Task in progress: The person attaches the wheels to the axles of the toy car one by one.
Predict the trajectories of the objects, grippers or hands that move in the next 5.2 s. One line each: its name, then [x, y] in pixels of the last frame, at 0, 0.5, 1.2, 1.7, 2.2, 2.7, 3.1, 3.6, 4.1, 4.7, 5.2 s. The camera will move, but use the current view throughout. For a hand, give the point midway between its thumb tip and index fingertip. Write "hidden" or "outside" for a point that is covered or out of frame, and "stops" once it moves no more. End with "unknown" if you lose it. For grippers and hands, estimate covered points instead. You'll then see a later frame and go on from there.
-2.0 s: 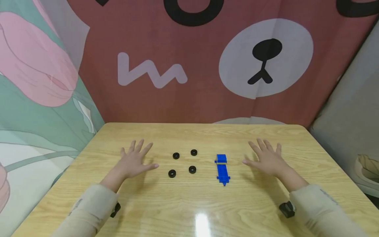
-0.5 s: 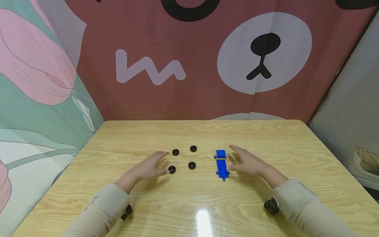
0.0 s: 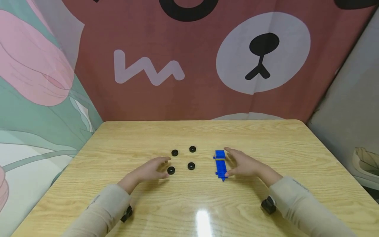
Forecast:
black toy wheel: [171, 170] [171, 170] [171, 171] [171, 171] [171, 171] [171, 171] [171, 170] [175, 164] [180, 162] [186, 162] [190, 160]
left hand: [171, 166] [173, 170] [173, 172] [174, 172] [175, 172] [174, 172] [175, 170] [178, 165] [183, 163] [189, 163] [194, 162]

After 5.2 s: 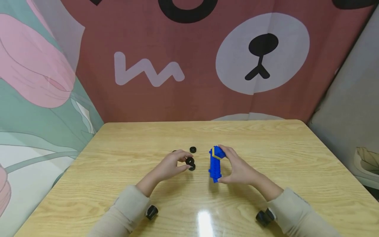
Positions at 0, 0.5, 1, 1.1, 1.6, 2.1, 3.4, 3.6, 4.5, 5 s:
black toy wheel: [189, 161] [195, 163] [201, 163] [202, 164] [205, 165] [206, 165] [207, 166] [208, 167] stops
left hand: [193, 163] [199, 163] [204, 165] [205, 165] [208, 167] [210, 167] [212, 168] [212, 168] [210, 164] [210, 165]

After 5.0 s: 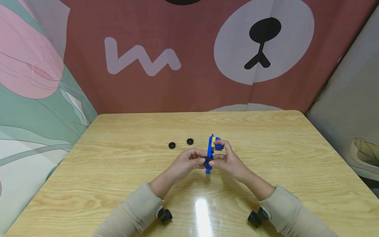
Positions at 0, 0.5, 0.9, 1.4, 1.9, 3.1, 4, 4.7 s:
blue toy truck body: [210, 153] [209, 155] [209, 155] [209, 155] [210, 158] [212, 162] stops
black toy wheel: [208, 162] [207, 164] [206, 164] [206, 165] [207, 168] [209, 171] stops
left hand: [208, 159] [206, 160] [206, 161] [206, 162] [208, 165] [189, 156] [191, 159] [191, 158]

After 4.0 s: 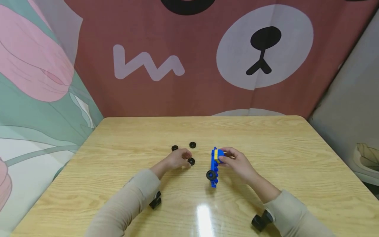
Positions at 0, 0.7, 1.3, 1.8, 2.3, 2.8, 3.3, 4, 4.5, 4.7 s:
black toy wheel: [191, 161] [191, 160] [194, 154] [195, 153] [200, 154] [205, 154] [209, 155] stops
left hand: [193, 161] [193, 161] [196, 156] [197, 154] [203, 155] [208, 155] [211, 156] stops

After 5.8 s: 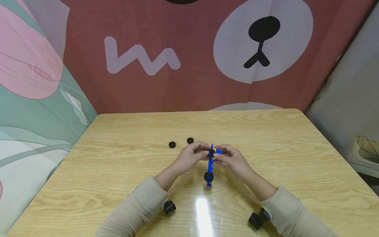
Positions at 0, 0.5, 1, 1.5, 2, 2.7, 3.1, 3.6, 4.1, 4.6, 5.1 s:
blue toy truck body: [211, 165] [211, 165] [210, 166] [210, 163] [210, 164] [208, 166] [209, 167] [209, 167] [211, 162] [210, 156] [210, 154]
black toy wheel: [208, 177] [208, 178] [208, 178] [207, 176] [206, 175] [202, 176] [203, 178] [202, 178] [206, 174] [207, 169] [216, 167]
black toy wheel: [211, 154] [211, 155] [211, 154] [211, 152] [209, 151] [203, 155] [202, 157] [201, 158] [203, 154] [201, 155] [199, 156]
left hand: [211, 150] [211, 151] [211, 152] [211, 149] [209, 149] [207, 150] [210, 150] [211, 150] [210, 145] [206, 142] [203, 147]
right hand: [216, 151] [216, 152] [217, 153] [215, 150] [215, 152] [214, 154] [213, 154] [212, 154] [214, 153] [213, 164] [219, 159]

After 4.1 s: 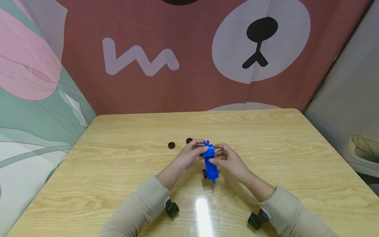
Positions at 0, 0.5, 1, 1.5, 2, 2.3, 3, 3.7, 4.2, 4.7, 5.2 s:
blue toy truck body: [210, 163] [208, 156] [209, 155] [210, 155] [209, 154] [210, 153] [211, 156] [209, 157] [211, 159] stops
black toy wheel: [205, 174] [206, 169] [215, 167] [220, 163] [220, 161] [222, 159] [223, 161] stops
left hand: [209, 145] [204, 142] [201, 147] [200, 154] [199, 155] [200, 155] [183, 151] [173, 147] stops
right hand: [212, 153] [212, 164] [217, 159] [222, 155] [222, 153] [224, 153] [223, 154] stops

